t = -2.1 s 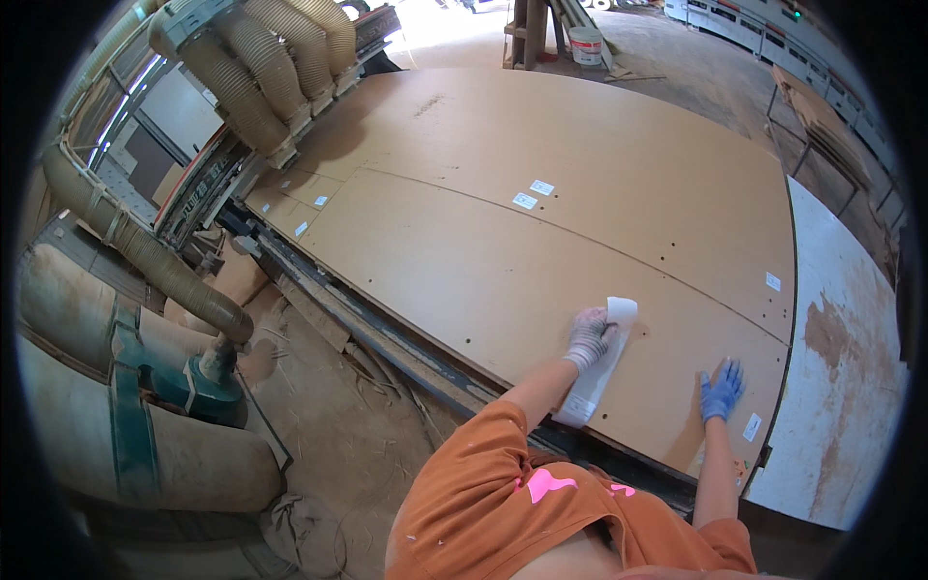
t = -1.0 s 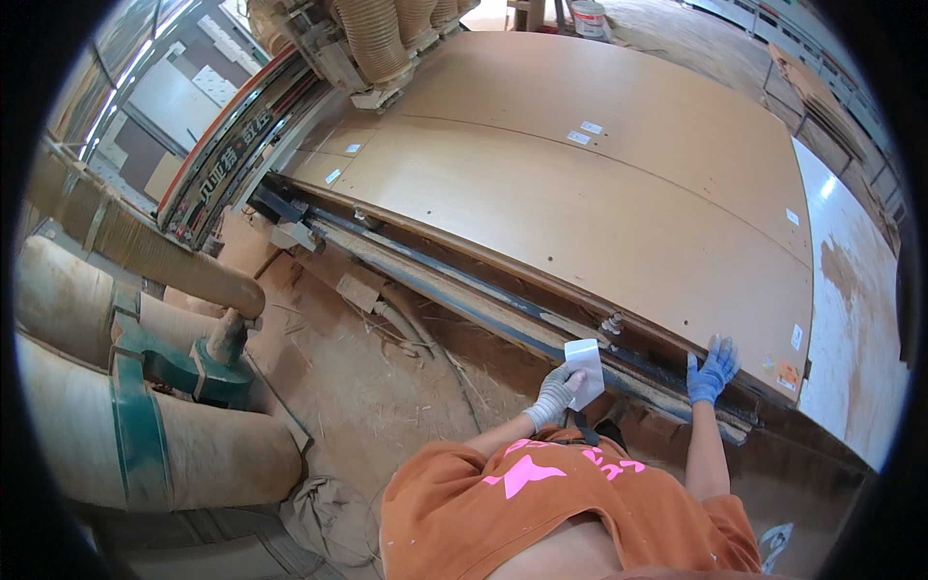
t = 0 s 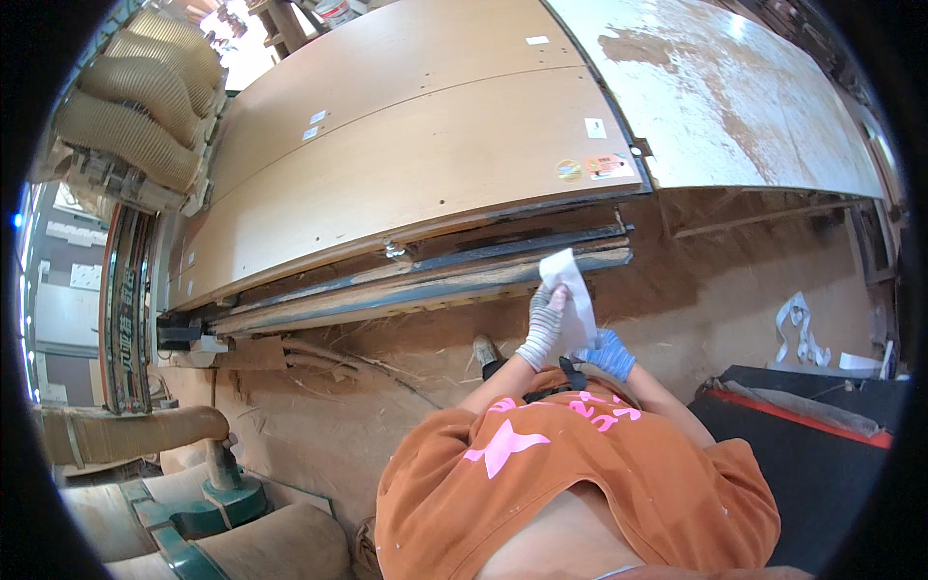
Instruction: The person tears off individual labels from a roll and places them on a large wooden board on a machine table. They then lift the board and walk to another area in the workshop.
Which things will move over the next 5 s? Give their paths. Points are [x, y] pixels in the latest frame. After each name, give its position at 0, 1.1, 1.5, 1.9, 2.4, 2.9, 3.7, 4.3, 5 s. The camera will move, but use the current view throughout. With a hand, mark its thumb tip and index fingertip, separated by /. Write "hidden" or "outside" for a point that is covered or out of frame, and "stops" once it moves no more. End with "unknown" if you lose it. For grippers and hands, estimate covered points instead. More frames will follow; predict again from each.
white label backing paper strip: [571, 297] [589, 315] [670, 295] [730, 305] [751, 251] [745, 181] [755, 164] stops
left hand: [562, 287]/[564, 280] [586, 320]/[588, 317] [669, 305]/[661, 263] [722, 299]/[727, 277] [744, 249]/[744, 242] [752, 206]/[749, 198] [673, 160]/[665, 152] stops
right hand: [575, 351]/[573, 338] [606, 325]/[607, 322] [675, 316]/[673, 306] [740, 320]/[730, 312] [756, 246]/[747, 243] [734, 183]/[737, 181] [749, 162]/[754, 161] stops

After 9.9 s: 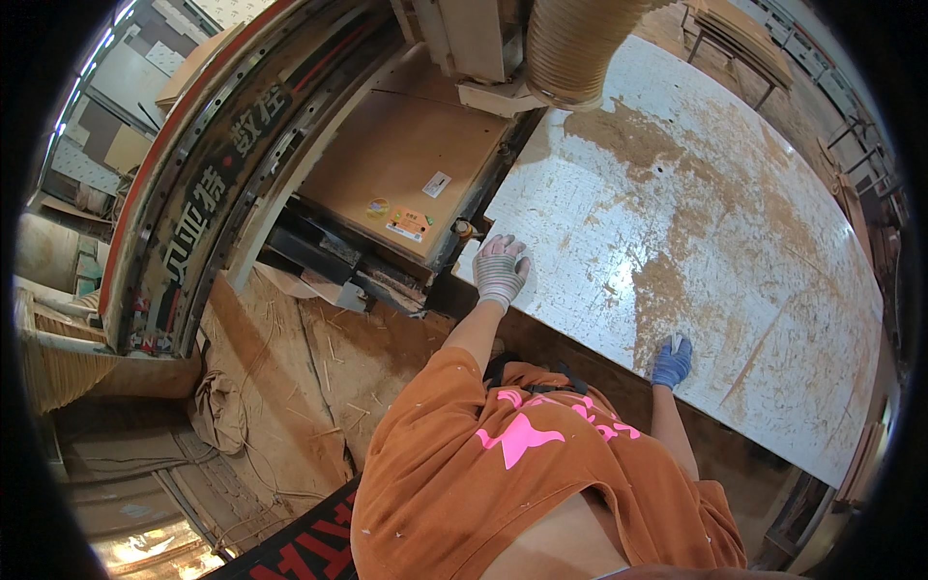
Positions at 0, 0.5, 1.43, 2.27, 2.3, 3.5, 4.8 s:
white label backing paper strip: [676, 342] [677, 342] [675, 342] [647, 464] [638, 475] [740, 535] [799, 479]
left hand: [525, 261]/[521, 248] [524, 262]/[521, 249] [524, 262]/[521, 249] [536, 274]/[537, 251] [546, 279]/[549, 256] [745, 542]/[750, 534] [790, 493]/[793, 487]
right hand: [669, 338]/[680, 339] [670, 338]/[680, 338] [668, 339]/[676, 340] [646, 457]/[650, 460] [637, 472]/[640, 475] [742, 535]/[736, 524] [761, 579]/[756, 579]

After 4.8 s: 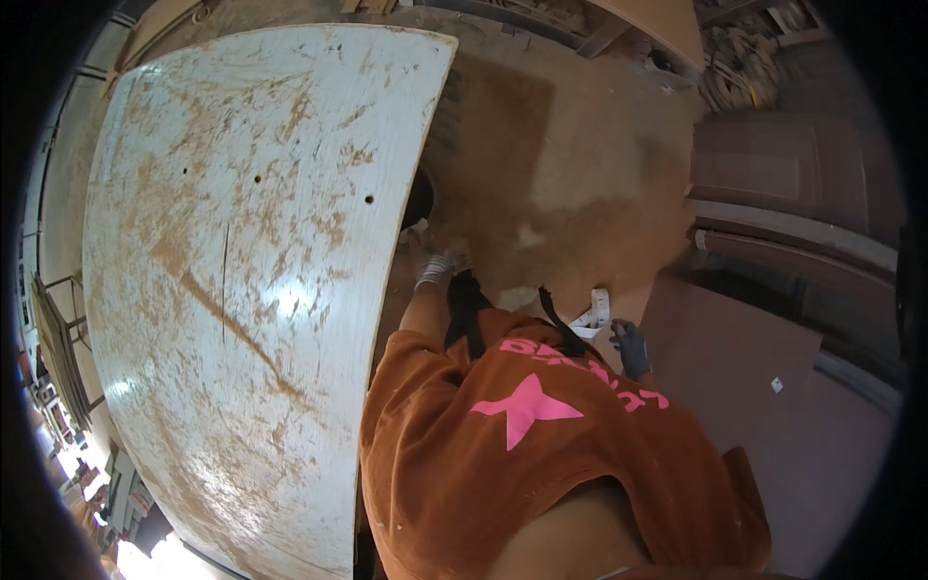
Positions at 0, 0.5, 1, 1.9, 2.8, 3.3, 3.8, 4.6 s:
left hand: [444, 255]/[435, 239] [448, 241]/[435, 233] [512, 127]/[502, 128] [408, 49]/[403, 60] [247, 36]/[241, 44] [216, 112]/[215, 128] [211, 109]/[208, 123] [211, 107]/[205, 120]
right hand: [615, 325]/[614, 320] [641, 251]/[638, 251] [607, 78]/[604, 80] outside [259, 1]/[257, 7] [150, 75]/[148, 78] [131, 112]/[127, 117] [134, 113]/[127, 119]

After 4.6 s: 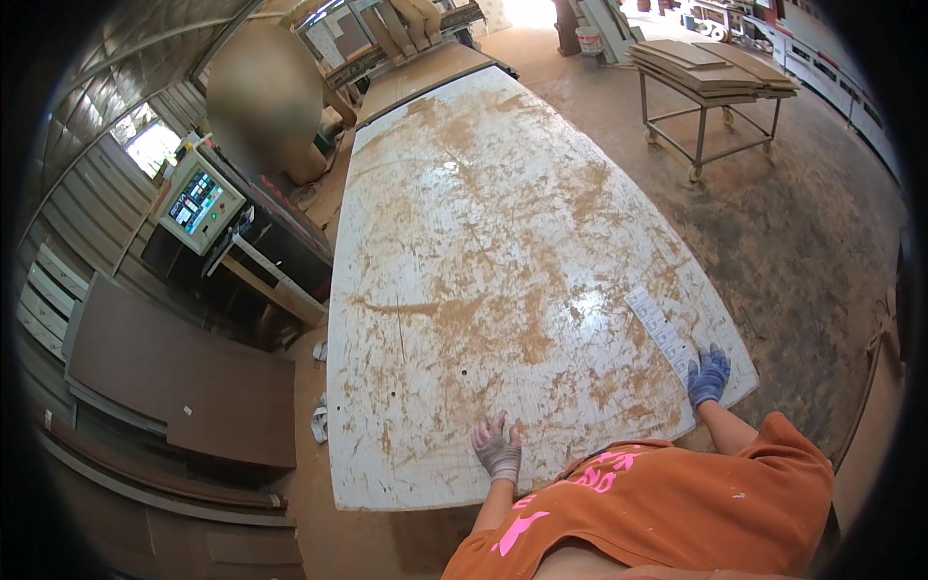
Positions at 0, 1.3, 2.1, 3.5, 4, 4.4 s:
strip of printed white labels: [663, 332] [663, 332] [663, 332] [527, 534] outside outside
left hand: [516, 430]/[502, 417] [512, 431]/[499, 419] [511, 431]/[498, 419] [513, 540]/[501, 533] outside outside
right hand: [693, 365]/[704, 350] [695, 363]/[705, 350] [684, 367]/[693, 361] [586, 483]/[565, 477] [526, 453]/[521, 442] [529, 461]/[524, 455]

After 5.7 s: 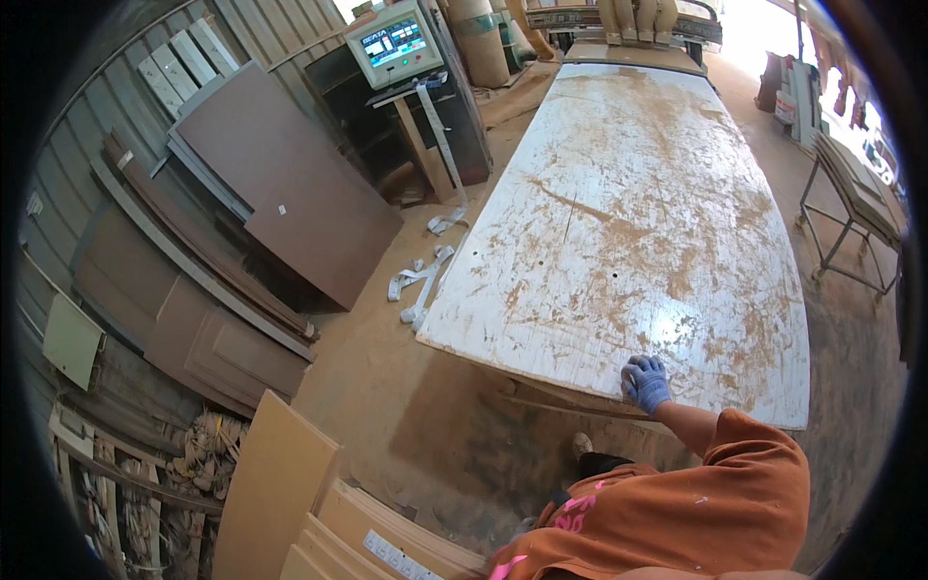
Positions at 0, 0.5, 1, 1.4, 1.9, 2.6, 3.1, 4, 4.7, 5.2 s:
left hand: [540, 511]/[534, 508] [534, 505]/[530, 503] [538, 500]/[532, 496] [631, 506]/[624, 503] [774, 481]/[769, 476] [807, 347]/[798, 348] [803, 328]/[795, 334] [786, 189]/[781, 193] [758, 146]/[754, 150] [763, 127]/[759, 129]
right hand: [627, 385]/[627, 371] [625, 384]/[626, 372] [620, 415]/[623, 397] [738, 514]/[741, 503] [793, 499]/[788, 505] [819, 481]/[817, 485] [855, 288]/[854, 291] [819, 175]/[817, 177] [788, 126]/[787, 128] [804, 139]/[803, 141]

